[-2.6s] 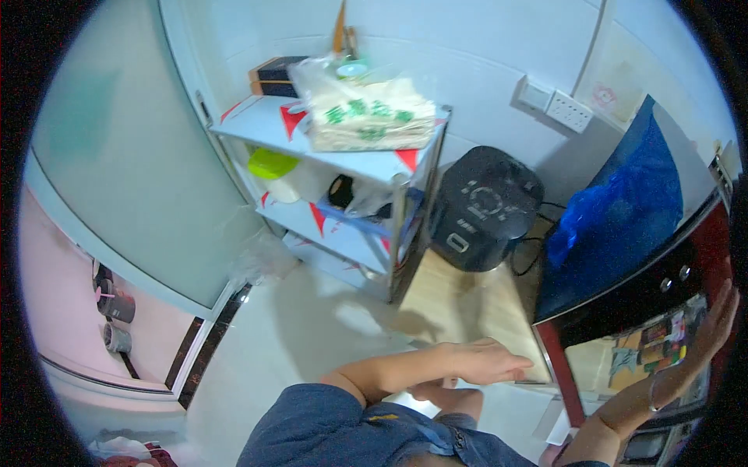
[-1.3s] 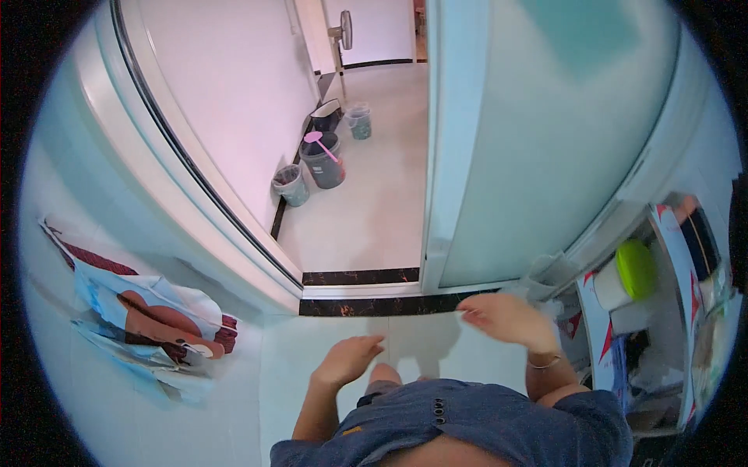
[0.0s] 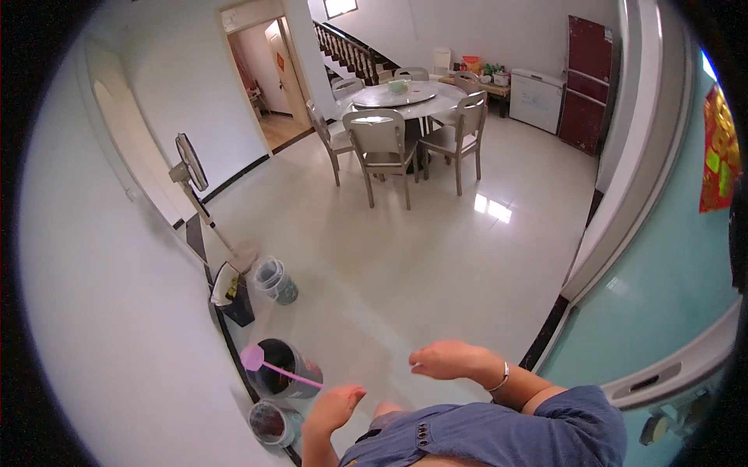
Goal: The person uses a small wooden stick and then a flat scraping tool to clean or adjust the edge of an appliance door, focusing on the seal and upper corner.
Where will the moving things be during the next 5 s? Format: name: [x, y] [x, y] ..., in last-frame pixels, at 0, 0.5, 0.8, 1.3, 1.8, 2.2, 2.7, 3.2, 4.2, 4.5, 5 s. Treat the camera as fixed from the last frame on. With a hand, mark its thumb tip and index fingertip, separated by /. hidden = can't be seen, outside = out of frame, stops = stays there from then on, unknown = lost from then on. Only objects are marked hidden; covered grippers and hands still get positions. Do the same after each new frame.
left hand: [363, 393]/[361, 389] [316, 263]/[314, 269] [356, 216]/[357, 217] [360, 162]/[361, 163] [374, 110]/[376, 105] [377, 107]/[379, 102] [372, 113]/[374, 109] [376, 114]/[379, 110] [400, 139]/[403, 141] [410, 163]/[413, 167] [443, 211]/[447, 216]
right hand: [414, 370]/[415, 364] [368, 255]/[374, 258] [414, 204]/[419, 208] [399, 143]/[402, 147] [397, 115]/[398, 118] [401, 106]/[402, 109] [396, 108]/[399, 107] [388, 119]/[386, 121] [413, 131]/[418, 131] [427, 154]/[431, 155] [446, 212]/[452, 216]

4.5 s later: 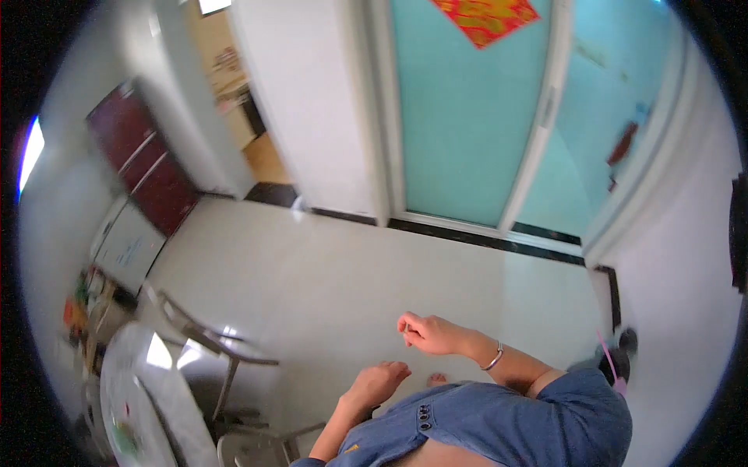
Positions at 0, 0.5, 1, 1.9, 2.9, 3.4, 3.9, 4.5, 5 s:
left hand: [407, 374]/[404, 371] [483, 283]/[480, 281] [552, 212]/[551, 212] [577, 144]/[575, 145] [522, 96]/[519, 97] [502, 72]/[501, 73] [470, 46]/[469, 43] [442, 18]/[442, 15] [442, 18]/[443, 16]
right hand: [406, 335]/[402, 329] [510, 260]/[507, 254] [588, 215]/[585, 216] [585, 144]/[582, 144] [530, 84]/[530, 86] [510, 68]/[509, 69] [477, 35]/[477, 35] [453, 10]/[451, 10] [445, 11]/[444, 11]

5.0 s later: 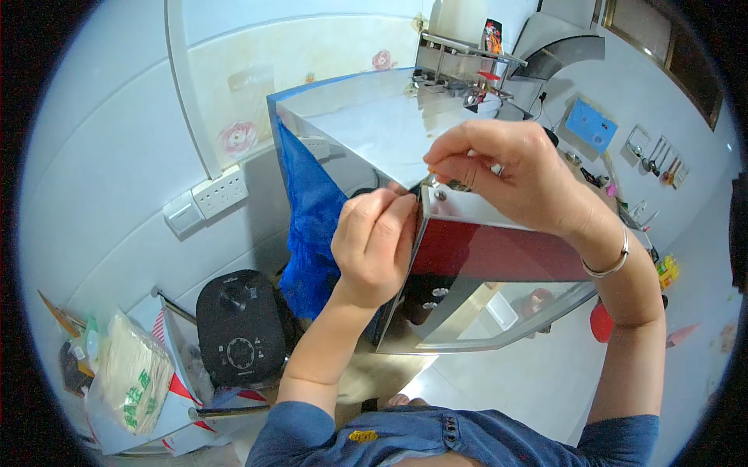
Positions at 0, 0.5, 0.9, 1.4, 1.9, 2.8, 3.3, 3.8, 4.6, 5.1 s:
small wooden toothpick: [430, 177] [436, 170] [419, 179] [423, 177] [420, 182] [428, 171] [428, 166] [422, 167] [423, 169] [447, 155]
red-framed glass sterilizer cabinet door: [491, 280] [504, 282] [504, 281] [510, 276] [503, 268] [505, 263] [499, 267] [494, 268] stops
right hand: [445, 163]/[438, 158] [454, 159]/[447, 154] [444, 172]/[436, 165] [447, 175]/[440, 164] [445, 178]/[434, 169] [437, 137]/[432, 148] [431, 134]/[434, 150] [417, 139]/[423, 157] [422, 143]/[421, 160] [463, 117]/[456, 131]

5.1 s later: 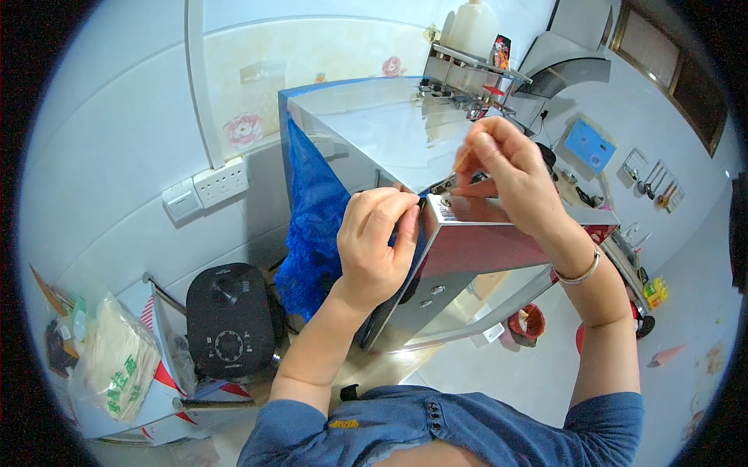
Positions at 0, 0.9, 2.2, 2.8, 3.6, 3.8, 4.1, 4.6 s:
small wooden toothpick: [457, 167] [511, 182] [446, 178] [443, 181] [435, 180] [436, 178] [435, 178] [446, 169]
left hand: [411, 207]/[412, 198] [411, 209]/[421, 196] [418, 224]/[420, 214] stops
right hand: [475, 133]/[467, 145] [518, 179]/[520, 172] [461, 161]/[458, 163] [454, 161]/[452, 165] [440, 151]/[441, 163] [439, 150]/[439, 162] [437, 151]/[439, 162] [453, 141]/[451, 151]

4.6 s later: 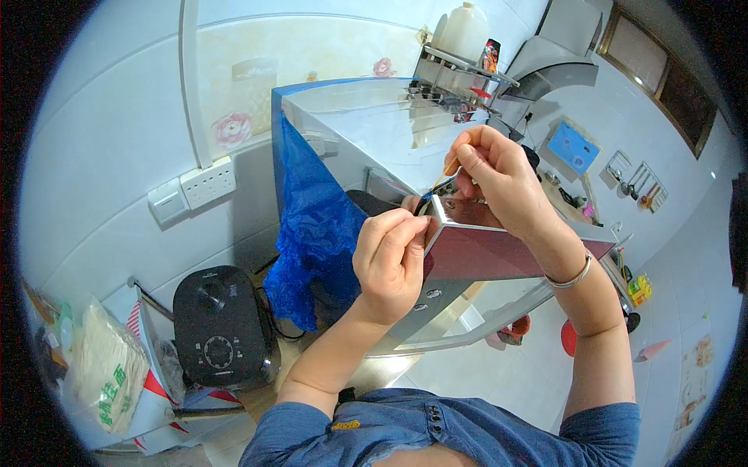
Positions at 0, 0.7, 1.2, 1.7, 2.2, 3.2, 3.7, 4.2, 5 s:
small wooden toothpick: [445, 173] [439, 183] [433, 186] [433, 185] [433, 184] [429, 200] [452, 174] [450, 181] [453, 186]
red-framed glass sterilizer cabinet door: [485, 284] [484, 285] [483, 285] [483, 285] [482, 284] [482, 285] [484, 285] [494, 294] [494, 298]
right hand: [454, 145]/[451, 155] [452, 162]/[450, 163] [442, 162]/[441, 171] [438, 158]/[434, 172] [434, 157]/[431, 171] [434, 184]/[432, 193] [455, 149]/[452, 162] [454, 155]/[453, 170] [458, 162]/[453, 175]

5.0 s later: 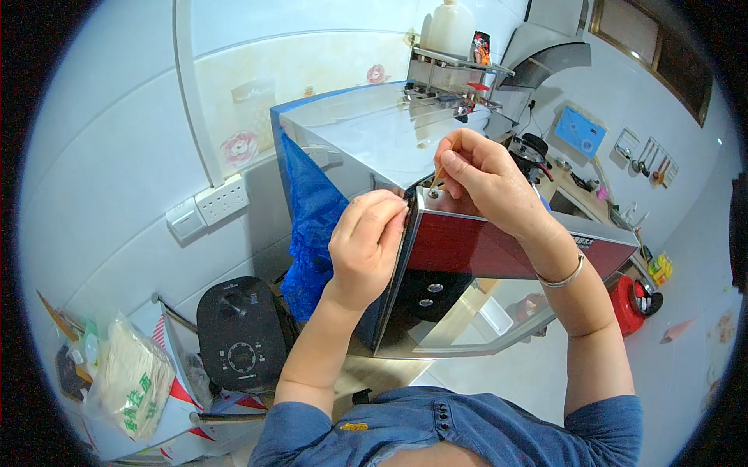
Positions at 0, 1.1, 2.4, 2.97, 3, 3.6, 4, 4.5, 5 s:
small wooden toothpick: [437, 176] [418, 180] [419, 179] [420, 177] [421, 178] [417, 180] [427, 170] [421, 174] [424, 192]
left hand: [400, 210]/[398, 202] [386, 220]/[389, 211] [335, 399]/[335, 396] [367, 284]/[369, 279] [372, 277]/[373, 271] [399, 204]/[397, 195] [400, 207]/[400, 198] [402, 209]/[402, 198] [428, 241]/[415, 211]
right hand: [438, 153]/[436, 166] [431, 172]/[427, 168] [425, 171]/[420, 163] [431, 170]/[426, 171] [431, 170]/[426, 171] [430, 172]/[424, 167] [435, 161]/[429, 161] [433, 166]/[429, 164] [438, 199]/[441, 190]

